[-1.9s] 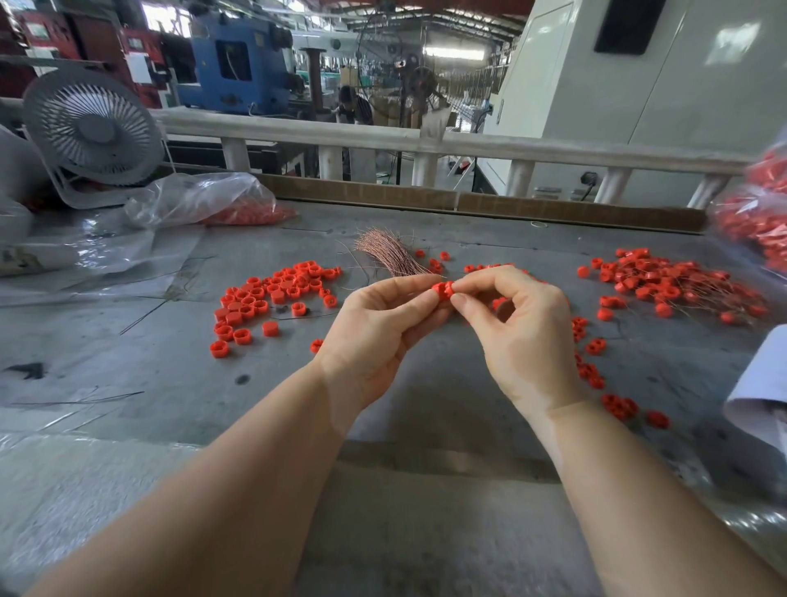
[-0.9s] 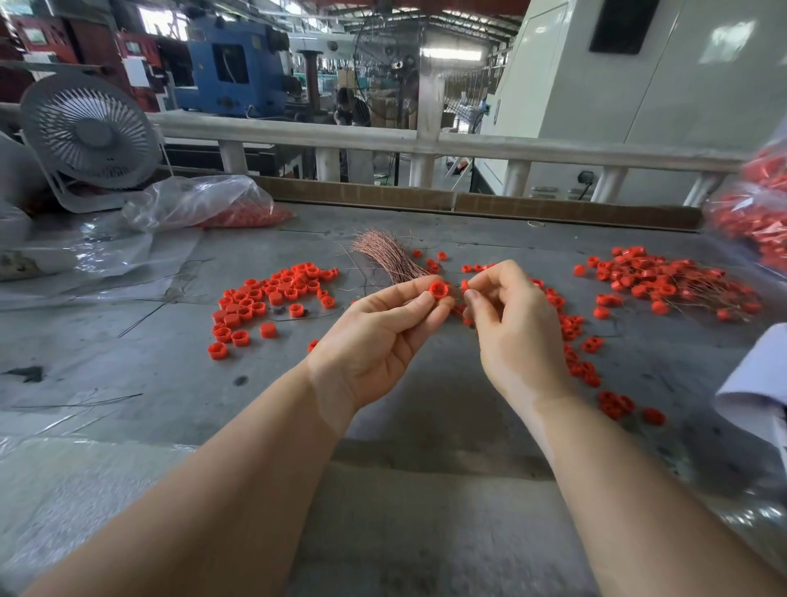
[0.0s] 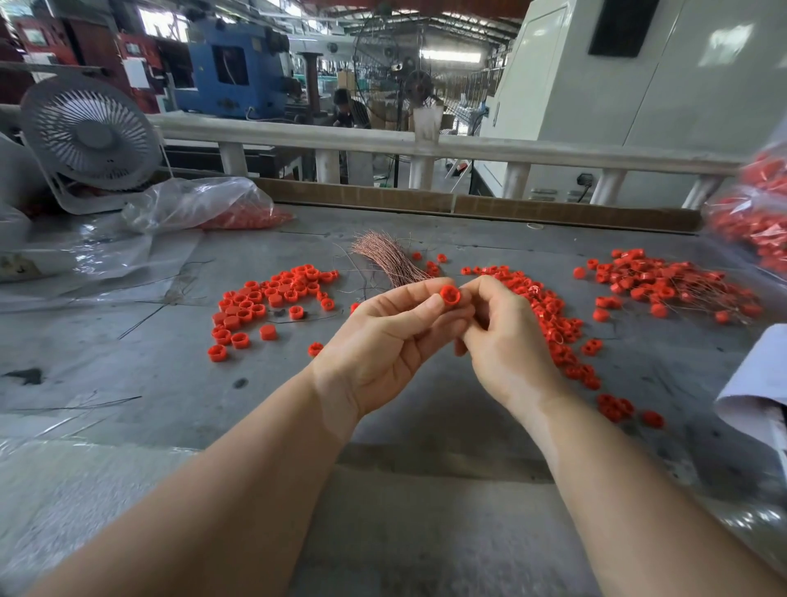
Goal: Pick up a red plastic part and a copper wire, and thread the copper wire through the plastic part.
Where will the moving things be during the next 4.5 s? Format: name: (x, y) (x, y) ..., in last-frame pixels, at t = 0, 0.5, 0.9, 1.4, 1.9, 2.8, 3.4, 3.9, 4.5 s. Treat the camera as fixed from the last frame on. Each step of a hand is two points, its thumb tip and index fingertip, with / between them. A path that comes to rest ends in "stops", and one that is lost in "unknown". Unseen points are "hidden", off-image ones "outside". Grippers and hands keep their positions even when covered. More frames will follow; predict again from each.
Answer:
left hand: (444, 300)/(460, 288) (430, 295)/(439, 279) stops
right hand: (458, 316)/(448, 312) (451, 290)/(451, 291) (447, 293)/(445, 290) (450, 292)/(448, 289) (450, 293)/(445, 287) (450, 292)/(444, 285) (447, 292)/(444, 286) (453, 293)/(446, 285) (454, 290)/(445, 282)

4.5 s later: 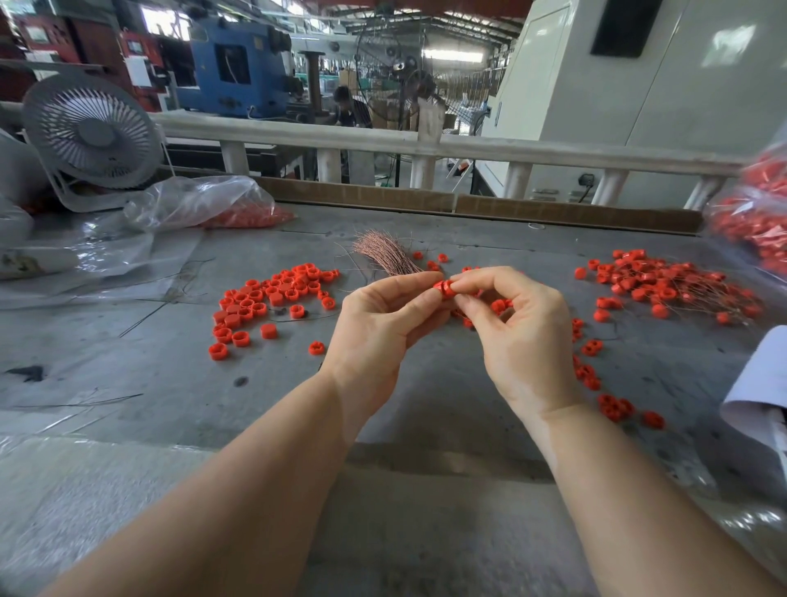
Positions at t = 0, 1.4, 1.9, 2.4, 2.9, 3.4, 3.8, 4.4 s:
red plastic cap: (443, 289) (441, 290) (439, 288) (441, 290) (442, 294) (448, 296) (457, 299) (454, 299)
left hand: (436, 294)/(445, 277) (438, 296)/(445, 280) (435, 293)/(445, 279) (438, 296)/(449, 283) (438, 298)/(450, 288) (439, 296)/(453, 294) (436, 294)/(462, 295) (436, 300)/(460, 294)
right hand: (455, 290)/(446, 281) (446, 294)/(446, 289) (446, 292)/(442, 281) (451, 289)/(444, 289) (444, 301)/(441, 292) (451, 303)/(452, 297) (455, 303)/(461, 307) (456, 302)/(460, 305)

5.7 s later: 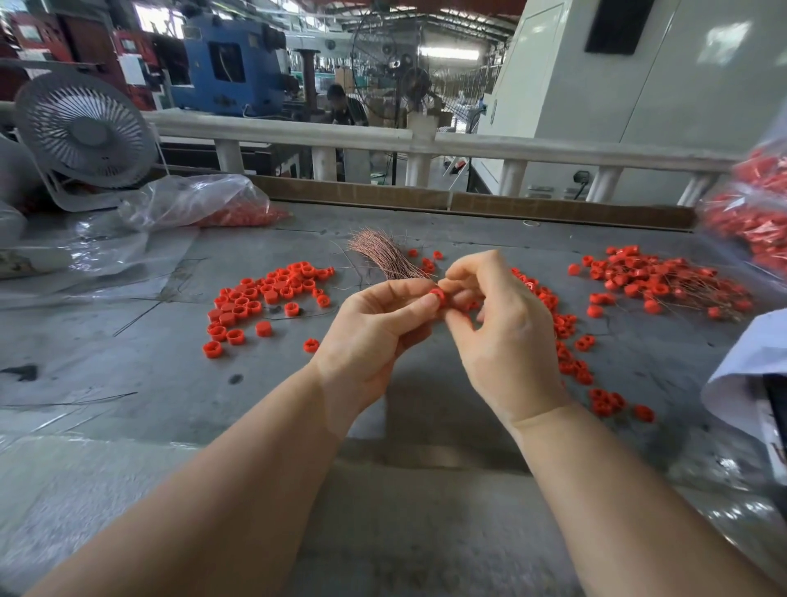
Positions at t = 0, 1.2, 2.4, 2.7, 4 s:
thin copper wire: (448, 293) (438, 292) hidden hidden (468, 322)
left hand: (439, 302)/(439, 292) (424, 305)/(418, 288) (436, 298)/(450, 286) (435, 298)/(450, 291) (446, 292)/(451, 279)
right hand: (445, 302)/(449, 279) (453, 291)/(459, 278) (441, 295)/(433, 279) (432, 294)/(435, 290) (442, 285)/(448, 275)

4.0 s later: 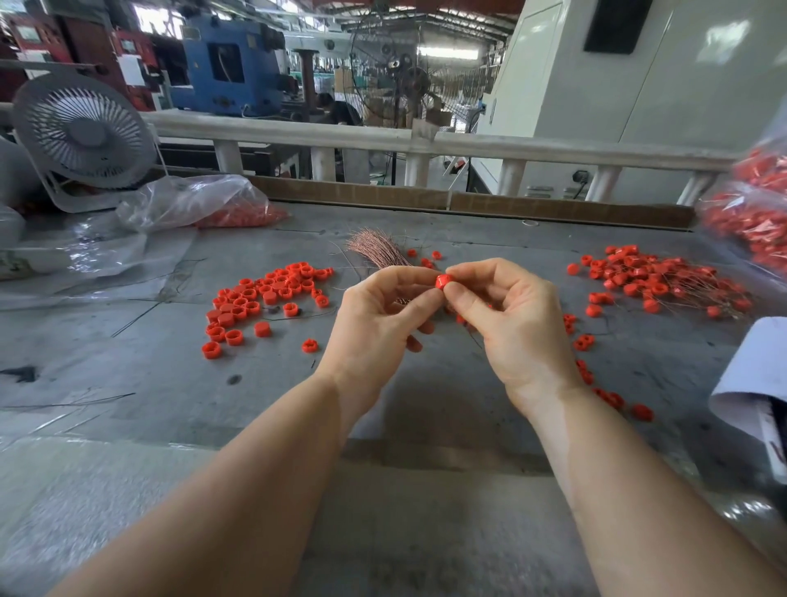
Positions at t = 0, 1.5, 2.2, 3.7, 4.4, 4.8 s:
red plastic cap: (443, 282) (444, 291) (436, 299) (443, 308) hidden hidden
thin copper wire: (465, 322) hidden (450, 295) (442, 292) (446, 295) (439, 301)
left hand: (443, 292)/(448, 279) (431, 295)/(454, 283) (434, 304)/(440, 281) (437, 299)/(450, 302) (434, 299)/(441, 291) (449, 306)/(452, 298)
right hand: (438, 285)/(444, 275) (437, 298)/(442, 281) (450, 298)/(440, 273) (453, 296)/(440, 286) (454, 291)/(449, 290) (431, 284)/(414, 292)

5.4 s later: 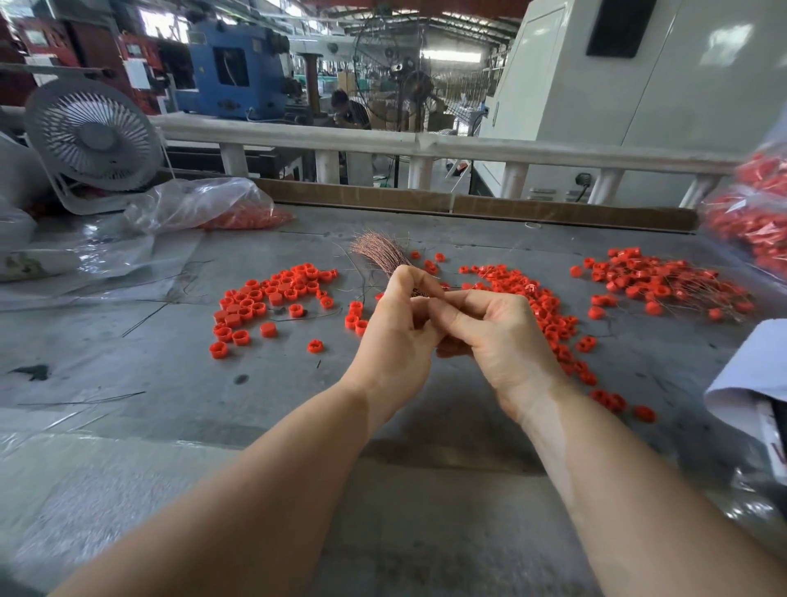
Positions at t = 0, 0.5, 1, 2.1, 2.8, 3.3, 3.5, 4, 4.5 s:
thin copper wire: (428, 299) (456, 300) (436, 288) (454, 308) (449, 310) (455, 323) (448, 288) (435, 293) (422, 297)
left hand: (446, 320)/(447, 300) (437, 292)/(433, 294) (419, 269)/(443, 297) (445, 297)/(454, 287) (445, 296)/(458, 277) (446, 294)/(461, 284) (442, 294)/(454, 287) (447, 307)/(458, 298) (445, 309)/(443, 299)
right hand: (423, 302)/(413, 302) (478, 267)/(463, 301) (439, 299)/(433, 298) (451, 291)/(448, 292) (437, 291)/(431, 273) (444, 292)/(433, 278) (448, 287)/(430, 281) (428, 294)/(414, 285) (427, 298)/(412, 302)

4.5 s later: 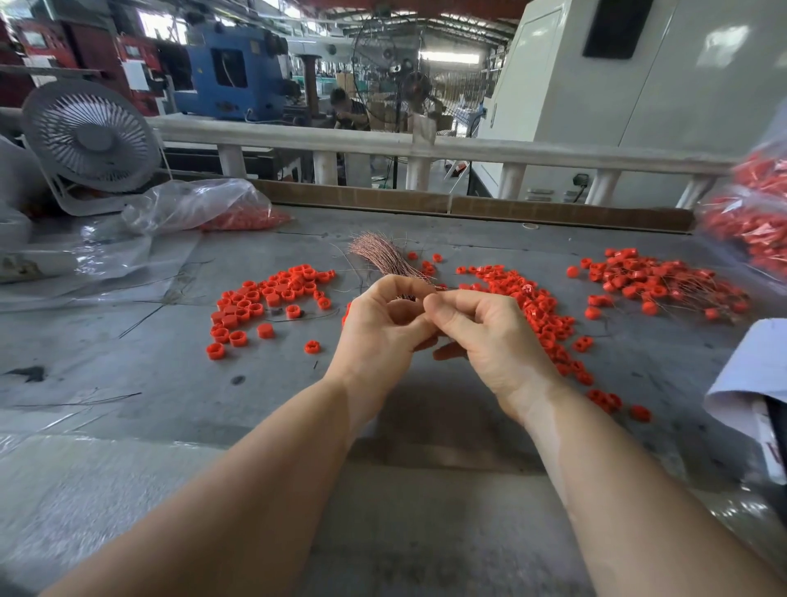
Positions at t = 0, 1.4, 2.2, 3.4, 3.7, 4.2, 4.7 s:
thin copper wire: (418, 298) hidden hidden (446, 302) (443, 299) (427, 302) (410, 305)
left hand: (441, 310)/(438, 299) (437, 294)/(437, 255) (437, 298)/(442, 286) (437, 307)/(437, 280) (438, 307)/(444, 297) (437, 312)/(444, 306) (430, 325)/(436, 307)
right hand: (422, 299)/(407, 302) (429, 306)/(430, 277) (435, 306)/(437, 281) (447, 305)/(443, 280) (442, 310)/(438, 291) (420, 302)/(420, 299) (417, 308)/(414, 317)

